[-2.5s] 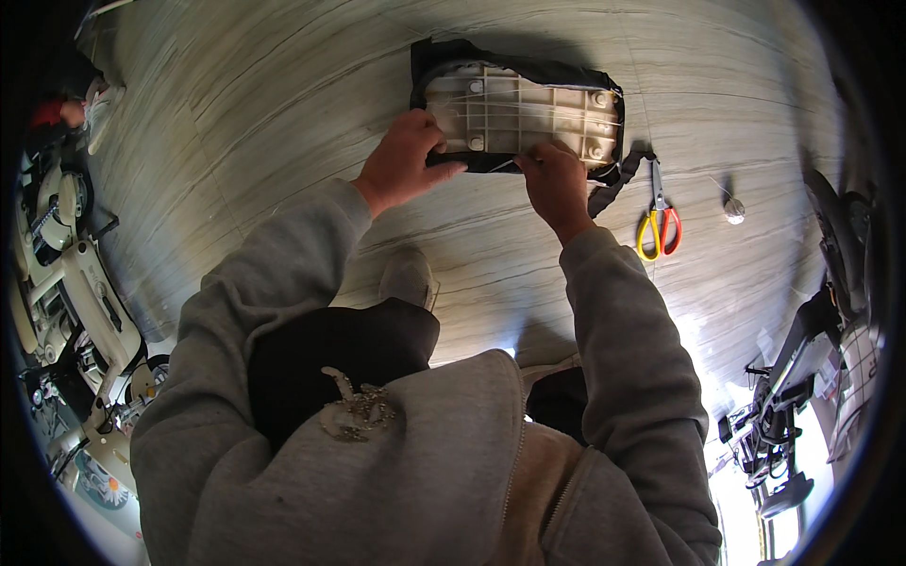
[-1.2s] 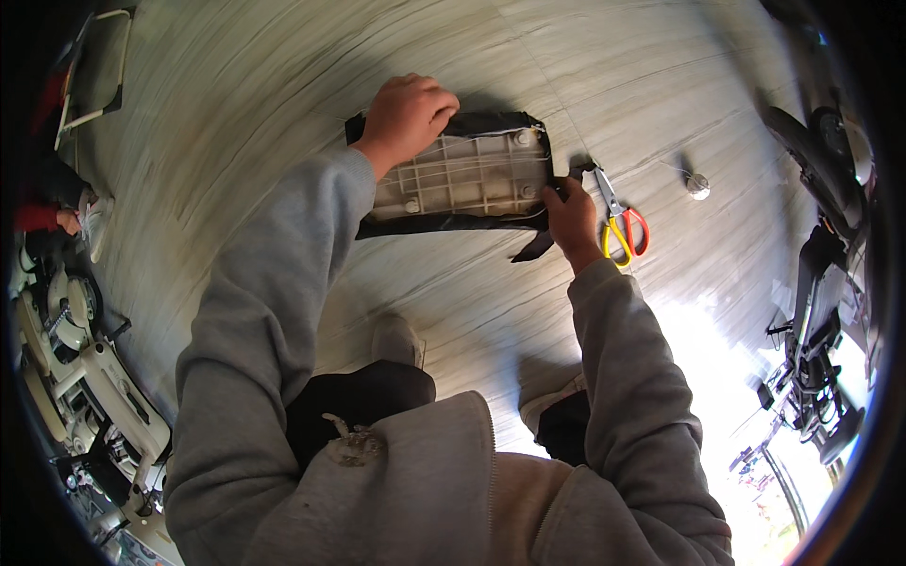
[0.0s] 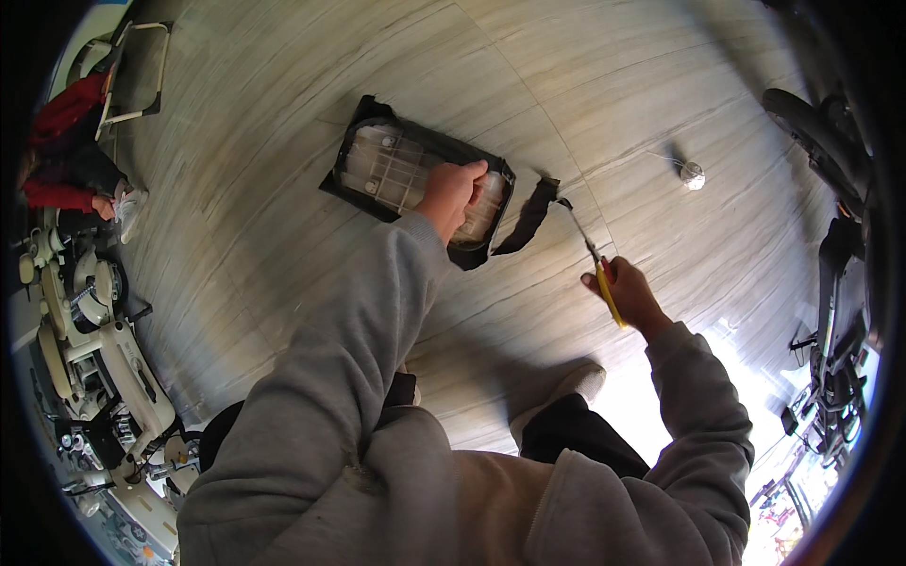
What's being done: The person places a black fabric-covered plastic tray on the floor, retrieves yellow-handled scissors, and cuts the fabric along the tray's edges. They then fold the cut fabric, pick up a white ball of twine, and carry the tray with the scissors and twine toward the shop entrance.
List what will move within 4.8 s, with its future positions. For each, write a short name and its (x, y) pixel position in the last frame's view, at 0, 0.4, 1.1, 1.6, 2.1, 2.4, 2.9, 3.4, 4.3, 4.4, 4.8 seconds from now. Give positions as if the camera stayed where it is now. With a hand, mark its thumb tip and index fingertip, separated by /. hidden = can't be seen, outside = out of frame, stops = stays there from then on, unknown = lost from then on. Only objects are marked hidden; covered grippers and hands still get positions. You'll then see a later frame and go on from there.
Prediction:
scissors with yellow and red handles: (599, 265) (613, 280) (522, 300) (509, 284) (511, 265) (512, 261) (511, 249) (508, 239) (499, 219) (497, 215) (493, 205)
left hand: (486, 162)/(482, 177) (487, 215)/(476, 230) (483, 227)/(476, 238) (482, 227)/(478, 234) (482, 227)/(480, 232) (481, 230)/(479, 236) (481, 230)/(478, 236) (466, 192)/(462, 214) (459, 185)/(463, 196) stops
right hand: (581, 278)/(607, 280) (604, 292)/(604, 303) (535, 291)/(523, 338) (515, 277)/(508, 314) (517, 258)/(517, 301) (515, 256)/(518, 296) (514, 237)/(519, 281) (510, 233)/(524, 274) (503, 201)/(511, 254) (500, 195)/(508, 248) (496, 182)/(499, 235)

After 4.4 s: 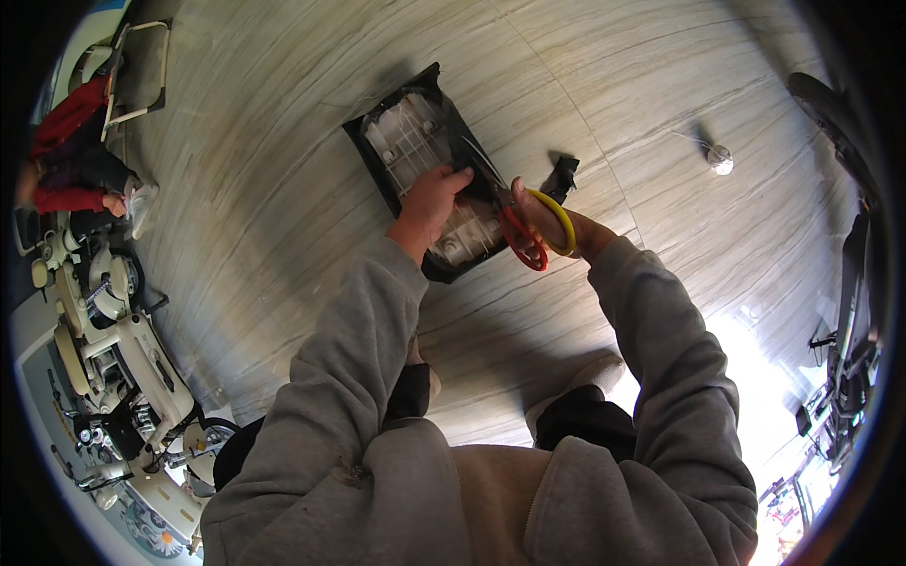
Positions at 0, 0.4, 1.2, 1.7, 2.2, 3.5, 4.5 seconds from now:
black fabric-covered plastic tray: (429, 171) (428, 171) (429, 174) (429, 174) (428, 176) (493, 168) hidden
scissors with yellow and red handles: (510, 200) (506, 188) (485, 159) (461, 140) (452, 130) (650, 274) hidden
left hand: (470, 167)/(474, 177) (469, 169)/(475, 176) (470, 173)/(476, 179) (473, 180)/(478, 182) (475, 184)/(479, 188) (450, 163)/(434, 148) unknown
right hand: (513, 178)/(523, 235) (508, 163)/(513, 220) (495, 135)/(505, 196) (482, 122)/(494, 182) (470, 116)/(492, 171) (626, 271)/(638, 251) unknown

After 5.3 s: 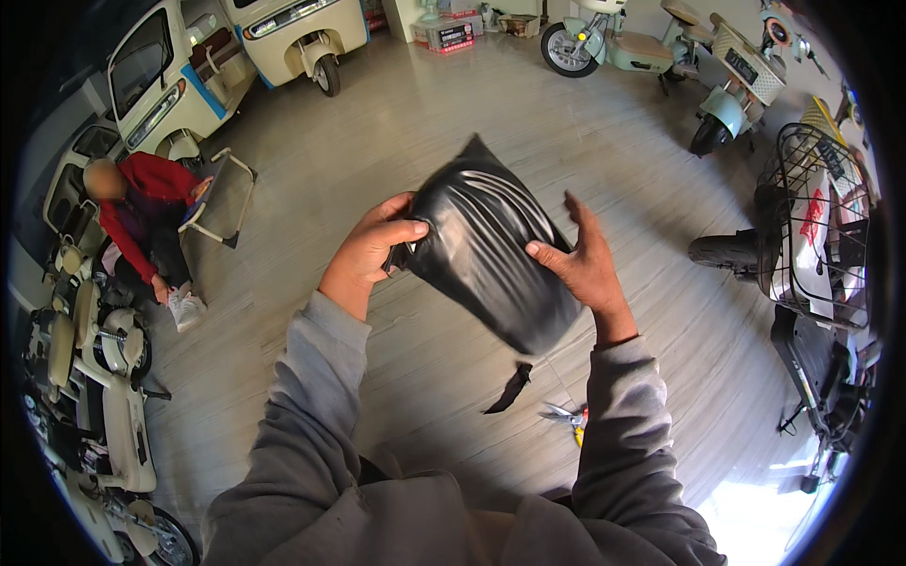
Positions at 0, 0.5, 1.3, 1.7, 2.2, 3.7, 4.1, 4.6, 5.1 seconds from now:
black fabric-covered plastic tray: (493, 248) (500, 265) (480, 272) (478, 279) (481, 272) (485, 269) (487, 280) (490, 290) (477, 293)
left hand: (420, 227)/(435, 209) (381, 176)/(435, 194) (402, 176)/(417, 183) (406, 181)/(423, 198) (395, 179)/(421, 190) (431, 193)/(430, 196) (440, 197)/(455, 202) (446, 208)/(466, 185) (445, 202)/(461, 194)
right hand: (527, 248)/(563, 201) (545, 255)/(542, 237) (522, 259)/(520, 239) (518, 262)/(514, 244) (536, 265)/(525, 236) (537, 276)/(532, 236) (550, 279)/(535, 242) (553, 273)/(531, 243) (539, 268)/(520, 252)

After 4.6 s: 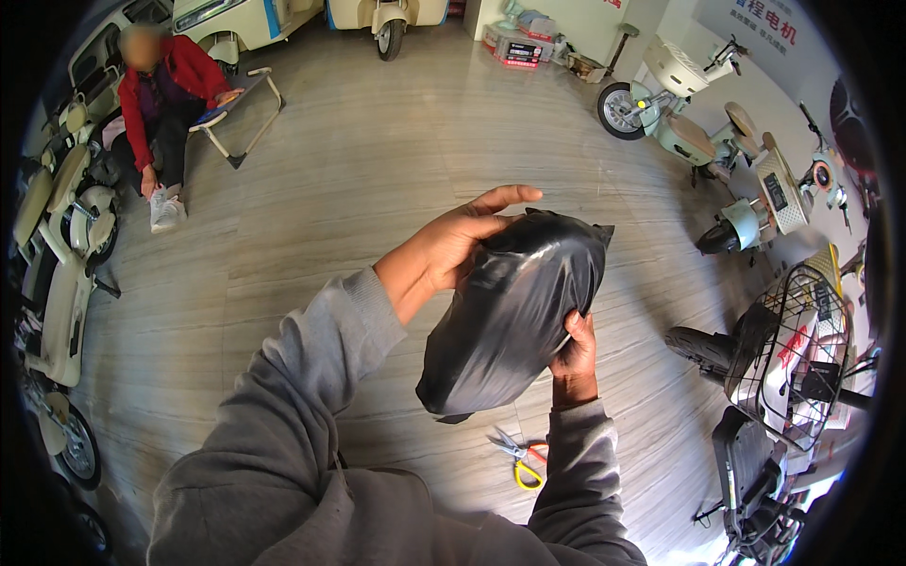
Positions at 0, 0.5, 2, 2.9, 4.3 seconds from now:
black fabric-covered plastic tray: (514, 311) (500, 309) (528, 321) (526, 328) (521, 309)
left hand: (513, 220)/(537, 207) (508, 214)/(524, 212) (482, 289)/(524, 274) (493, 291)/(532, 285) (509, 213)/(527, 247)

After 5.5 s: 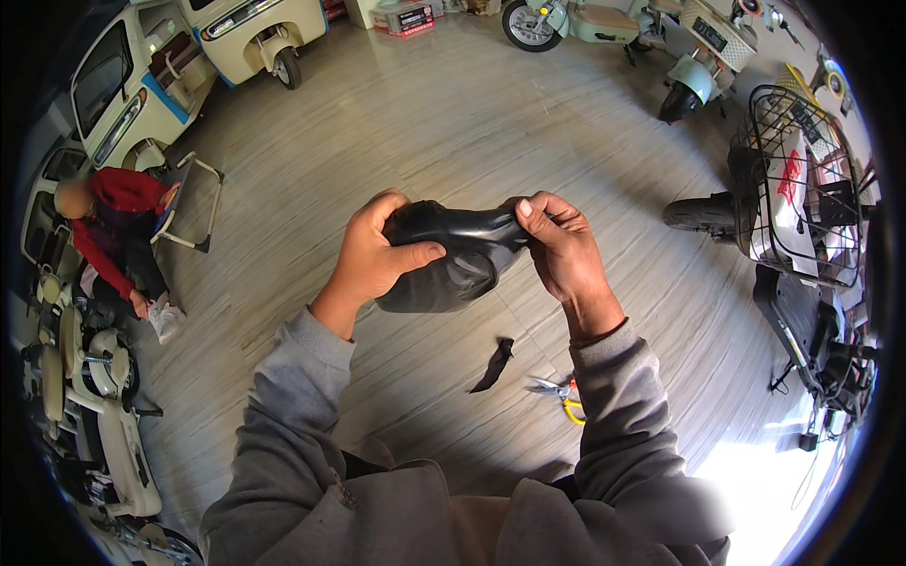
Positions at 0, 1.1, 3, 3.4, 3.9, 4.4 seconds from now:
black fabric-covered plastic tray: (446, 255) (462, 301) (443, 257) (441, 258) (445, 278) (445, 323)
left hand: (444, 249)/(417, 227) (441, 252)/(446, 232) (441, 291)/(399, 240) (441, 293)/(399, 242) (446, 319)/(408, 269) (436, 330)/(419, 285)
right hand: (523, 203)/(518, 216) (509, 235)/(491, 246) (512, 261)/(522, 261) (509, 244)/(514, 246) (506, 251)/(513, 259) (490, 300)/(492, 303)

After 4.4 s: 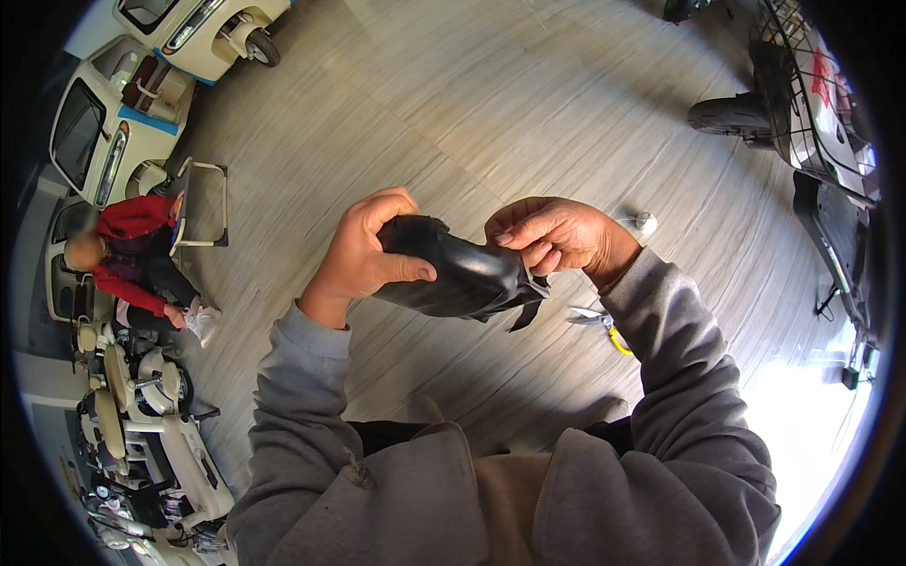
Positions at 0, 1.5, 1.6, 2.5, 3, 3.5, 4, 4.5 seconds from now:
black fabric-covered plastic tray: (453, 272) (474, 287) (471, 282) (448, 299) (449, 352) (446, 382) stops
left hand: (441, 283)/(415, 234) (434, 201)/(444, 208) (434, 201)/(441, 205) (414, 254)/(418, 251) (420, 316)/(430, 323) (414, 350)/(425, 357) (407, 347)/(412, 336) (435, 370)/(432, 327)
right hand: (502, 236)/(505, 240) (509, 185)/(500, 200) (510, 182)/(499, 198) (476, 270)/(471, 240) (466, 332)/(458, 306) (447, 363)/(440, 339) (444, 369)/(436, 346) (441, 362)/(435, 339)

